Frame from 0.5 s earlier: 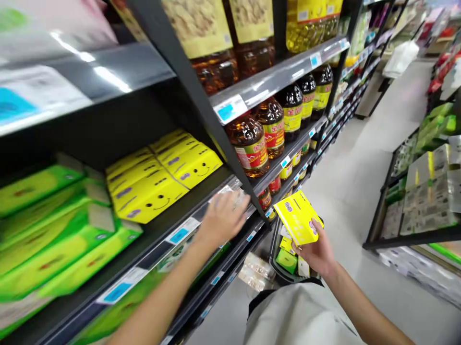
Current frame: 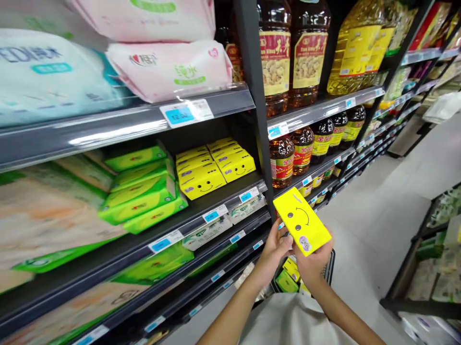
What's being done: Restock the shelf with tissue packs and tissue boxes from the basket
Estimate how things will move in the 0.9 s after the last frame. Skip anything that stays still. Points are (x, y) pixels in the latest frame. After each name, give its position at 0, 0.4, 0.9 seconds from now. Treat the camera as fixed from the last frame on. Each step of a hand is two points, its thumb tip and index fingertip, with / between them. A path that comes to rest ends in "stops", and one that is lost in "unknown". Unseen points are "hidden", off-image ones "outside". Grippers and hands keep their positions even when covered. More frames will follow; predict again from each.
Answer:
yellow smiley tissue pack: (301, 220) (277, 219) (212, 195)
left hand: (292, 235)/(287, 219) (281, 228)/(268, 207) (212, 207)/(204, 180)
right hand: (295, 237)/(319, 229) (284, 251)/(295, 234) (305, 270)/(305, 257)

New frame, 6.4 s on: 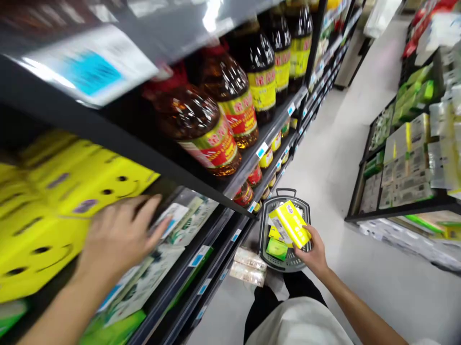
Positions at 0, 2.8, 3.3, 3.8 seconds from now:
left hand: (169, 219)/(164, 201) outside/(16, 329) (1, 341)/(21, 327) (2, 341)/(17, 326)

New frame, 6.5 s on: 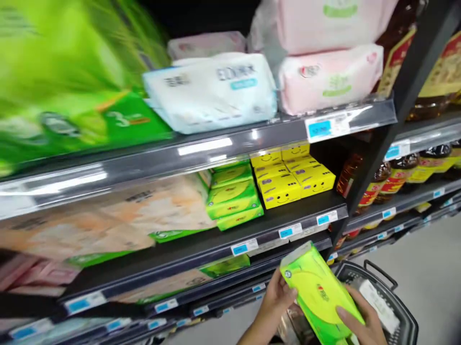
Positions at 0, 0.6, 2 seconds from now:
green tissue pack: (321, 295) (234, 249) hidden
left hand: (295, 290)/(293, 266) (222, 259)/(228, 241) (162, 296)/(179, 282)

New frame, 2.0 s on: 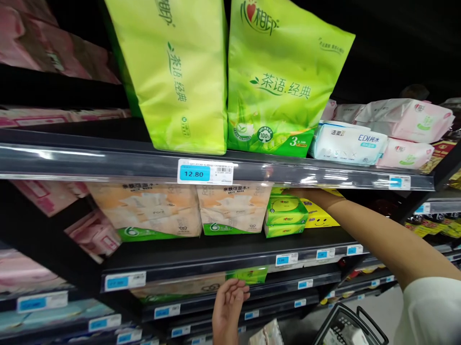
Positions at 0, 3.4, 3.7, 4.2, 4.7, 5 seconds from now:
green tissue pack: hidden outside (392, 341) (375, 314) (367, 308) (360, 303)
left hand: (239, 287)/(236, 280) outside (347, 334)/(332, 333) (349, 312)/(350, 284) (344, 309)/(362, 287) (347, 308)/(384, 303)

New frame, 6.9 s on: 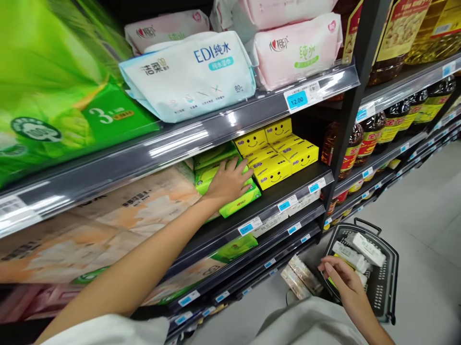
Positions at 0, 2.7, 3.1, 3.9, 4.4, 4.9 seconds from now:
white leaf-print facial towel pack: (369, 249) (356, 259) (334, 278) (302, 293) (309, 288) (332, 263)
right hand: (326, 263)/(320, 263) (364, 277)/(369, 255) (348, 303)/(367, 276) (336, 326)/(356, 286) (336, 333)/(352, 284) (351, 296)/(378, 264)

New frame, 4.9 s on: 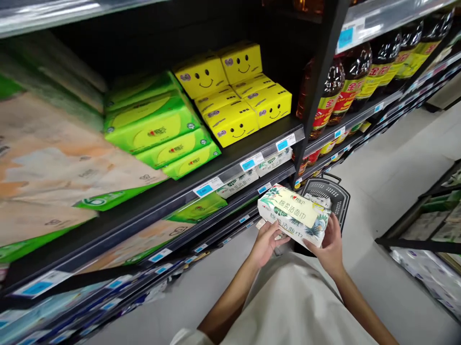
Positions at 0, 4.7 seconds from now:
left hand: (279, 221)/(280, 220) (291, 236)/(286, 241)
right hand: (304, 238)/(331, 212) (332, 214)/(336, 215)

